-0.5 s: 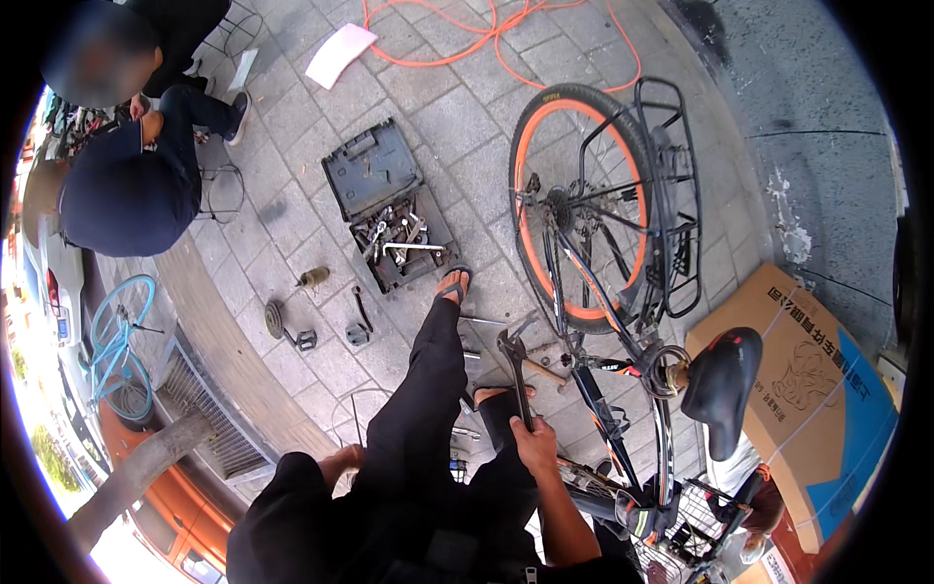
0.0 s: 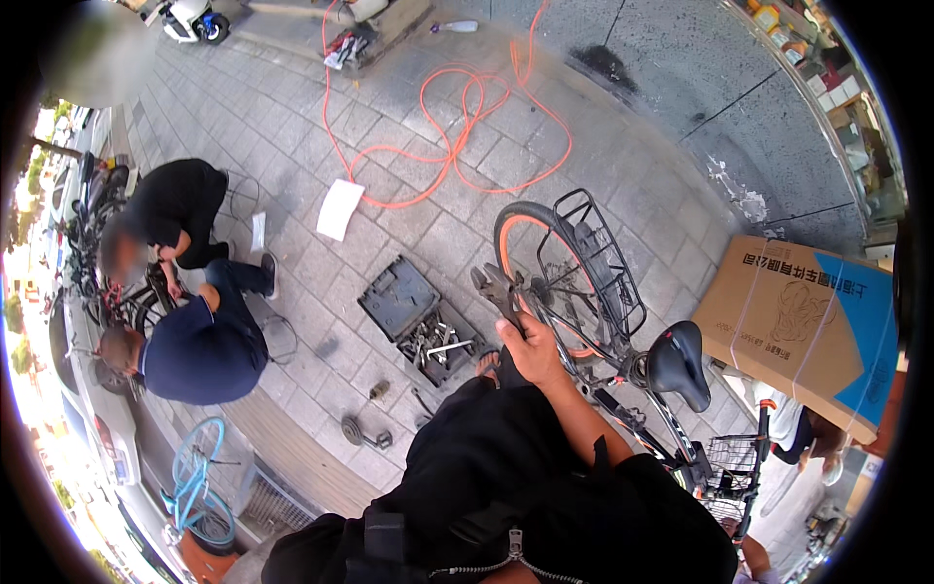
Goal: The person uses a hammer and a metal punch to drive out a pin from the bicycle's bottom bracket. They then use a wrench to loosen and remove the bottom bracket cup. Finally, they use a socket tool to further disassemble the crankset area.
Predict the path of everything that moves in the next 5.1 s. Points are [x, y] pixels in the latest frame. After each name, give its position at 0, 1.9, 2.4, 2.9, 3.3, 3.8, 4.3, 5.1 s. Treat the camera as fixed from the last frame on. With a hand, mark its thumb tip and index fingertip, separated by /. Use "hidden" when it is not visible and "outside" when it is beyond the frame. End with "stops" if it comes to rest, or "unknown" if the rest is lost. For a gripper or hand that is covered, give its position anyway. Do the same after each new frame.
large adjustable wrench: [508, 308] [680, 195] [716, 246] [696, 292] [677, 323] [640, 362] [632, 335] [621, 319]
small wire-frame stool: hidden hidden hidden [749, 193] [725, 293] hidden hidden [679, 306]
right hand: [507, 332]/[506, 337] [684, 183]/[670, 200] [722, 240]/[707, 242] [705, 286]/[691, 290] [683, 322]/[672, 324] [647, 361]/[635, 359] [640, 352]/[630, 349] [628, 334]/[619, 330]

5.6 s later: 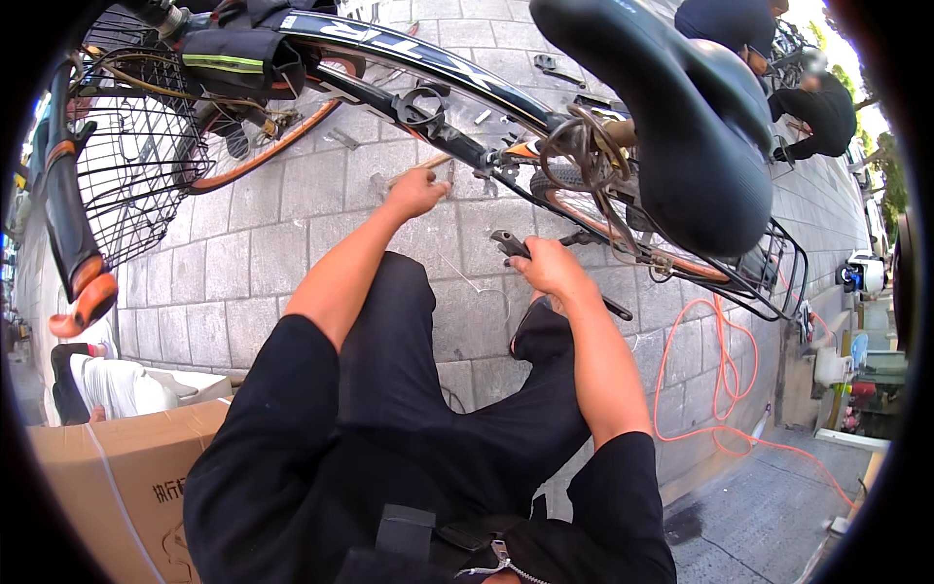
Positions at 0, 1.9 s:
large adjustable wrench: [552, 272] [752, 183]
black bicycle with orange rims: [504, 131] [533, 165]
left hand: [448, 185]/[431, 178] [301, 165]/[279, 130]
right hand: [517, 260]/[530, 256] [758, 173]/[765, 181]

